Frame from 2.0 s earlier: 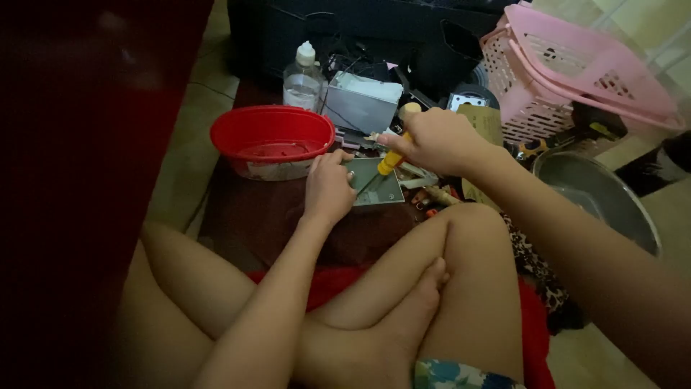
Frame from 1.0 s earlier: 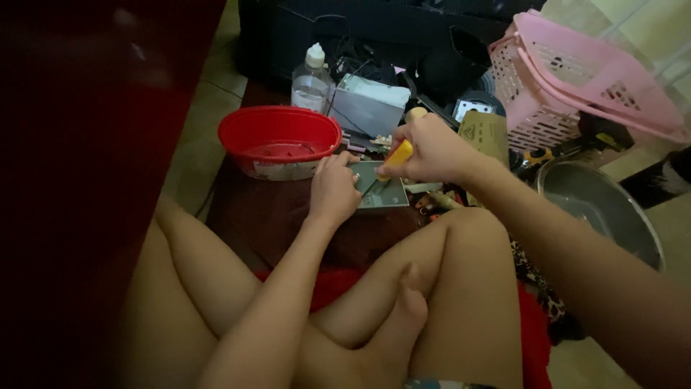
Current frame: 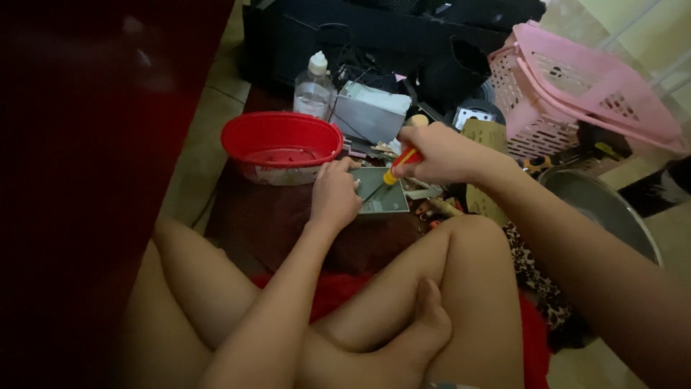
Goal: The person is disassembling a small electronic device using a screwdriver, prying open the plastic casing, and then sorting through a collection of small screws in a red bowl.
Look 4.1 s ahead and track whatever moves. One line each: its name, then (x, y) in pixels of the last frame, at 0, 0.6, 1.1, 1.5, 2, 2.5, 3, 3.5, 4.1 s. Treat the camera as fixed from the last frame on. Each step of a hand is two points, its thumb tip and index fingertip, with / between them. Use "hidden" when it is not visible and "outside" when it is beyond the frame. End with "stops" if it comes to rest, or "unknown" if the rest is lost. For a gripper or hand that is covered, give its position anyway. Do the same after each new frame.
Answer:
yellow and red screwdriver: (391, 177) (396, 186) (422, 251) (406, 255) (397, 249) (384, 258) stops
grey plastic speaker casing: (378, 191) (377, 192) (373, 180) (370, 177) (369, 178) (370, 182) (375, 183) (384, 187) (400, 199)
left hand: (356, 188)/(359, 173) (357, 188)/(360, 168) (347, 171)/(350, 158) (360, 185)/(358, 178) (373, 196)/(373, 190) (360, 197)/(363, 193) (362, 200)/(367, 200) (366, 207)/(373, 208) (364, 201)/(374, 198)
right hand: (400, 176)/(405, 153) (398, 163)/(423, 177) (449, 237)/(450, 244) (428, 243)/(439, 248) (418, 237)/(426, 241) (441, 151)/(397, 163) (407, 179)/(392, 169) (477, 217)/(421, 177) (445, 231)/(437, 190)

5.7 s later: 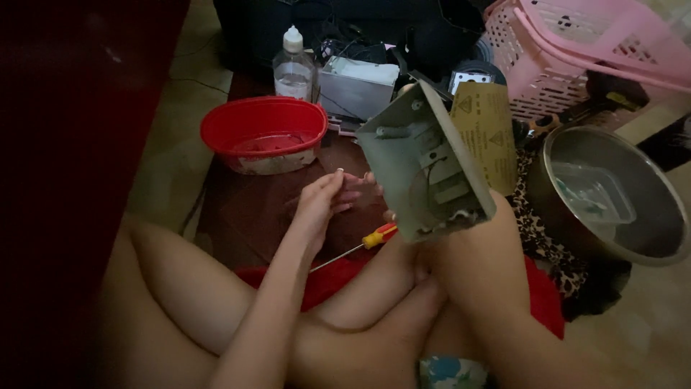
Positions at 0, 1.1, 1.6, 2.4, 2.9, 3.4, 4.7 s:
grey plastic speaker casing: (423, 164) (384, 182) (382, 180) (420, 163) (417, 174) (363, 165) (369, 166)
left hand: (340, 169)/(353, 178) (377, 123)/(365, 130) (355, 134)/(355, 129) (418, 205)/(407, 123) (410, 215)/(390, 135) (319, 135)/(299, 138) (341, 149)/(321, 163)
right hand: (400, 208)/(407, 204) (424, 227)/(419, 160) (433, 199)/(427, 157) (379, 162)/(365, 160) (366, 165)/(357, 162) (354, 188)/(352, 179) (357, 174)/(362, 180)

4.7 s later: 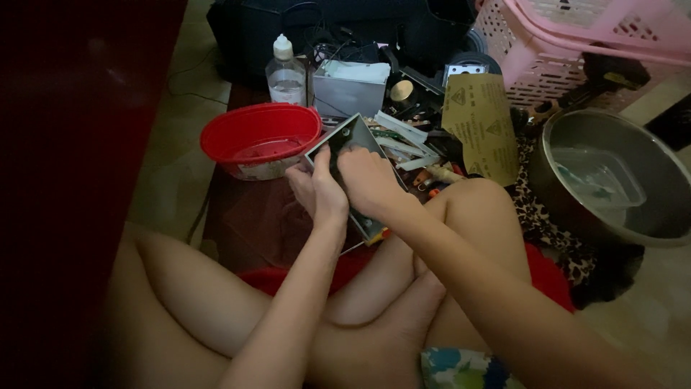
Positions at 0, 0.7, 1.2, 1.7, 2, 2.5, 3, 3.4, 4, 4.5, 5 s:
grey plastic speaker casing: (348, 162) (340, 179) (345, 169) (331, 186) stops
red oval plastic bowl: (261, 140) (261, 140) (261, 140) (261, 140) (254, 137) (294, 104) (432, 155) (447, 152) (428, 193) (421, 195) (430, 220)
left hand: (330, 148)/(313, 163) (307, 147)/(312, 162) (314, 143)/(316, 171) (272, 137)/(273, 172) (253, 159)/(247, 164) (280, 149)/(280, 138) (383, 163)/(381, 169) (410, 153)/(393, 153) (425, 203)/(382, 189) (403, 205)/(383, 196) (407, 226)/(393, 200)
right hand: (348, 171)/(354, 178) (399, 155)/(394, 155) (400, 154)/(400, 158) (302, 129)/(300, 129) (294, 135)/(294, 133) (364, 81)/(369, 70) (487, 156)/(455, 154) (510, 156)/(508, 143) (445, 221)/(434, 188) (433, 209)/(436, 200) (449, 185)/(446, 176)

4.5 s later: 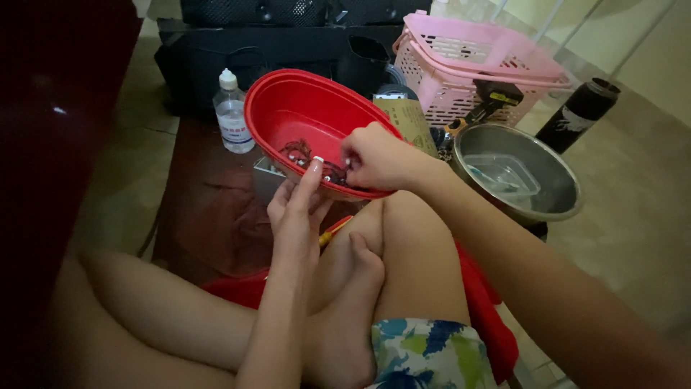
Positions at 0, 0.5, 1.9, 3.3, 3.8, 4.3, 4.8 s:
red oval plastic bowl: (322, 135) (331, 146) (315, 214) (333, 214) (334, 213) (328, 213) (314, 213)
left hand: (320, 162)/(312, 169) (322, 173)/(318, 169) (269, 173)/(292, 211) (288, 175)/(304, 221) (290, 175)/(306, 215) (282, 175)/(298, 220) (268, 176)/(294, 221)
right hand: (352, 179)/(354, 172) (359, 154)/(356, 147) (336, 207)/(311, 204) (306, 238)/(302, 232) (309, 230)/(312, 234) (303, 218)/(309, 216) (327, 191)/(329, 160)

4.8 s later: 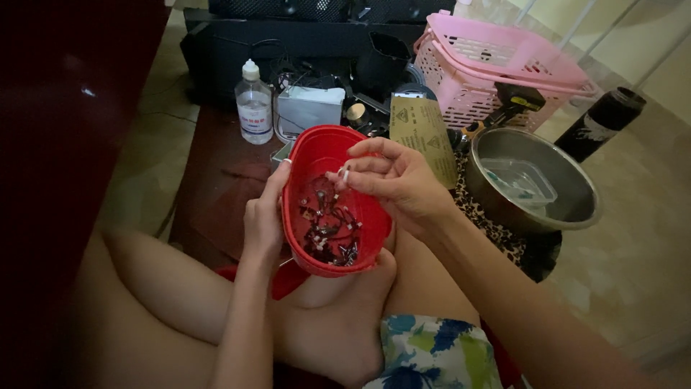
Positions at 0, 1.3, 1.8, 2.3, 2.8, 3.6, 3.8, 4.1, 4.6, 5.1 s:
left hand: (293, 160)/(314, 208) (292, 163)/(312, 206) (285, 162)/(310, 206) (288, 157)/(310, 198) (285, 162)/(311, 192) (290, 161)/(316, 191) (293, 173)/(312, 173) (294, 170)/(316, 179) (289, 159)/(317, 192) (281, 166)/(310, 169)
right hand: (351, 179)/(353, 149) (360, 170)/(342, 157) (361, 169)/(342, 158) (338, 238)/(315, 256) (348, 201)/(332, 212) (346, 212)/(325, 235) (345, 231)/(325, 263) (338, 236)/(316, 267) (347, 232)/(325, 269) (345, 210)/(318, 232)

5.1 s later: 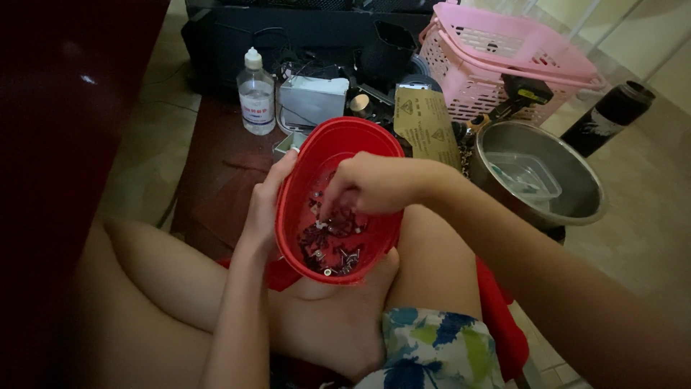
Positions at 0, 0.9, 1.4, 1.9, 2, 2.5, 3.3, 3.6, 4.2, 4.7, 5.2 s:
left hand: (283, 158)/(313, 161) (291, 155)/(318, 177) (288, 151)/(318, 175) (285, 157)/(313, 162) (285, 157)/(316, 166) (297, 156)/(317, 191) (288, 156)/(315, 175) (285, 158)/(316, 168) (299, 146)/(325, 193) (296, 149)/(320, 194) (291, 153)/(318, 197)
right hand: (348, 203)/(321, 225) (353, 187)/(324, 215) (350, 215)/(325, 248) (344, 252)/(333, 255) (342, 257)/(335, 255) (331, 250)/(334, 248) (341, 242)/(334, 236) (331, 236)/(323, 232) (322, 241)/(312, 243) (320, 227)/(320, 237) (334, 174)/(329, 183)

